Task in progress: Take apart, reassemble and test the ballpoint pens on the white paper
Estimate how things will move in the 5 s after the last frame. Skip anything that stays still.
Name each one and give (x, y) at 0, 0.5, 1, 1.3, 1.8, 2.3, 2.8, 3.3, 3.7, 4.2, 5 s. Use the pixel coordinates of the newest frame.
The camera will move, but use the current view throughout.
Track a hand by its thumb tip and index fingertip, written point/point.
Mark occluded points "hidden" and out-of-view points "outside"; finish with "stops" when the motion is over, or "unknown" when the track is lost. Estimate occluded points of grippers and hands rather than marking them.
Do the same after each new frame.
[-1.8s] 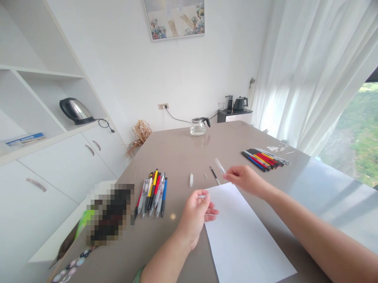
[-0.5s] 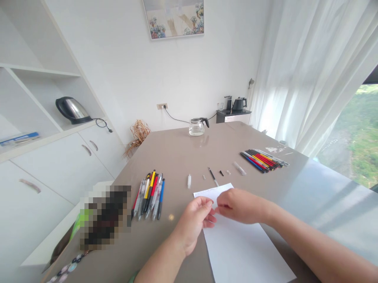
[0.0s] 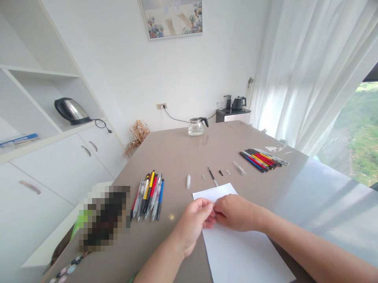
clear pen barrel: (239, 168) (239, 168) (239, 168) (239, 168) (239, 168) (239, 167) (241, 168) (241, 168) (241, 168) (244, 167) (243, 159)
right hand: (218, 214)/(221, 222) (218, 214)/(222, 223) (220, 215)/(222, 223) (232, 217)/(240, 220) (247, 166)/(250, 172) (244, 170)/(248, 175) (247, 171)/(250, 174) (247, 167)/(250, 173) (244, 172)/(251, 174) (248, 171)/(251, 175) (248, 165)/(249, 171)

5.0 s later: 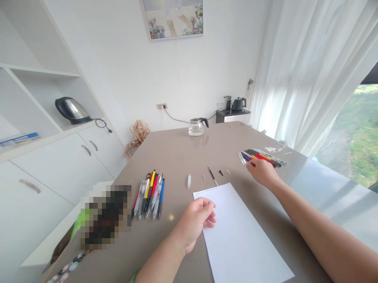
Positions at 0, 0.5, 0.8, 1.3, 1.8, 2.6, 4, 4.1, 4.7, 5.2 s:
clear pen barrel: (243, 159) (205, 191) (207, 200) (212, 206) (226, 203) (217, 202) (204, 203) (205, 203) (213, 203) (213, 203)
small black pen click piece: (221, 173) (221, 173) (221, 173) (221, 173) (221, 173) (221, 173) hidden hidden (215, 190) (214, 193)
small clear pen plunger: (228, 171) (228, 171) (227, 172) (227, 172) (225, 171) (215, 189) hidden hidden hidden hidden
left hand: (214, 204)/(215, 210) (209, 196)/(213, 198) (207, 197)/(212, 203) (212, 203)/(216, 208) (219, 204)/(222, 209) (216, 205)/(220, 205) (210, 198)/(215, 203) (211, 199)/(216, 204) (215, 203)/(219, 205) (215, 203)/(218, 204)
right hand: (248, 165)/(249, 171) (212, 205)/(214, 212) (227, 174)/(227, 180) (229, 172)/(227, 173) (227, 174)/(225, 174) (220, 189)/(218, 190) (218, 170)/(218, 172) (217, 171)/(214, 169) (219, 187)/(214, 185) (218, 189)/(214, 189)

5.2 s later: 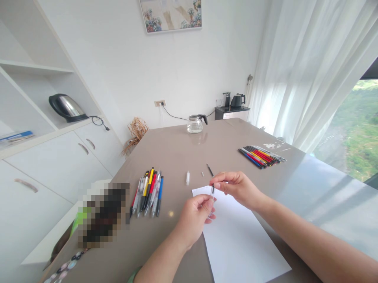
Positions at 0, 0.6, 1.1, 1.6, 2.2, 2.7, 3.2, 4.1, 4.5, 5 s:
clear pen barrel: (211, 200) (208, 198) (200, 194) (203, 194) (208, 196) (208, 198) (200, 195) (203, 200) stops
black ink refill: (210, 171) (210, 171) (211, 173) (217, 157) (219, 175) (214, 183) (199, 178) (206, 182) stops
small metal pen spring: (202, 173) (202, 173) (202, 173) (202, 173) (202, 173) (202, 173) (205, 168) (215, 156) (213, 162) (213, 163)
left hand: (214, 199)/(217, 201) (209, 196)/(213, 198) (200, 191)/(206, 193) (205, 193)/(209, 195) (210, 198)/(213, 195) (210, 196)/(215, 201) (202, 191)/(204, 192) (206, 194)/(210, 196) stops
right hand: (217, 185)/(212, 185) (221, 174)/(218, 175) (214, 175)/(212, 173) (216, 158)/(214, 159) (221, 177)/(220, 179) (215, 183)/(210, 191) (214, 172)/(215, 176) (219, 153)/(214, 152) (219, 159)/(213, 158) (218, 160)/(212, 159)

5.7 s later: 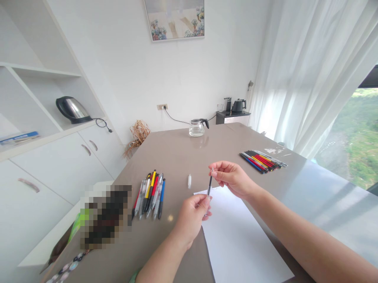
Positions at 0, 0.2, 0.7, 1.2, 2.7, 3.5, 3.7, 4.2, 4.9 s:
clear pen barrel: (207, 201) (205, 198) (201, 195) (205, 195) stops
black ink refill: (210, 186) (207, 181) (201, 178) (207, 180) (213, 186) (212, 188) stops
frosted pen tip section: (190, 182) (190, 182) (189, 182) (220, 157) (227, 166) (220, 176) stops
small metal pen spring: (211, 172) (208, 170) (202, 165) (208, 168) (220, 176) hidden hidden hidden hidden
left hand: (211, 197)/(213, 200) (208, 195)/(210, 195) (202, 192)/(206, 191) (206, 194)/(209, 195) (208, 196)/(211, 198) stops
right hand: (214, 174)/(210, 169) (213, 183)/(205, 170) (186, 184)/(194, 182) (222, 158)/(220, 159) (230, 170)/(228, 170) (221, 180)/(221, 181) (223, 177)/(216, 172) (225, 175)/(222, 178) (228, 171)/(222, 172)

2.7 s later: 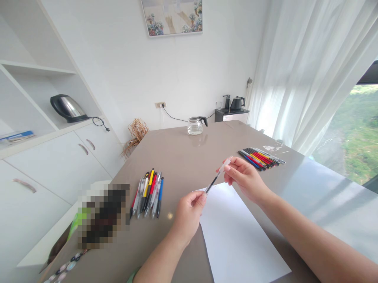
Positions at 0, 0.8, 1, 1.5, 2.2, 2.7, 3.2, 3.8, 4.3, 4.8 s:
frosted pen tip section: (225, 164) (218, 174) (217, 175) stops
right hand: (228, 167)/(226, 168) (219, 178)/(219, 179) (221, 175)/(214, 170) (223, 173)/(220, 176) (226, 169)/(220, 170) (224, 170)/(221, 173) (225, 171)/(224, 175) (224, 171)/(222, 175) (224, 171)/(223, 177) (224, 171)/(218, 172)

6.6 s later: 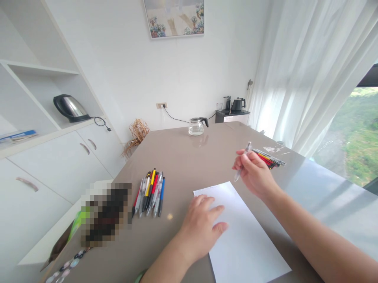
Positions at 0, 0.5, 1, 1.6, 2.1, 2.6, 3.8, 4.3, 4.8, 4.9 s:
clear pen barrel: (244, 160) (266, 163) (266, 163) (264, 164) (260, 164) (239, 173) (234, 175) stops
frosted pen tip section: (237, 175) (247, 177) (246, 178) (245, 177) (244, 176) (223, 179) (222, 183) stops
left hand: (228, 225)/(226, 208) (233, 244)/(227, 212) (234, 244)/(228, 212) unknown
right hand: (247, 156)/(237, 155) (288, 148)/(275, 164) (293, 148)/(274, 164) (282, 148)/(271, 164) (259, 151)/(252, 151) (221, 181)/(224, 179) (224, 183)/(222, 185) stops

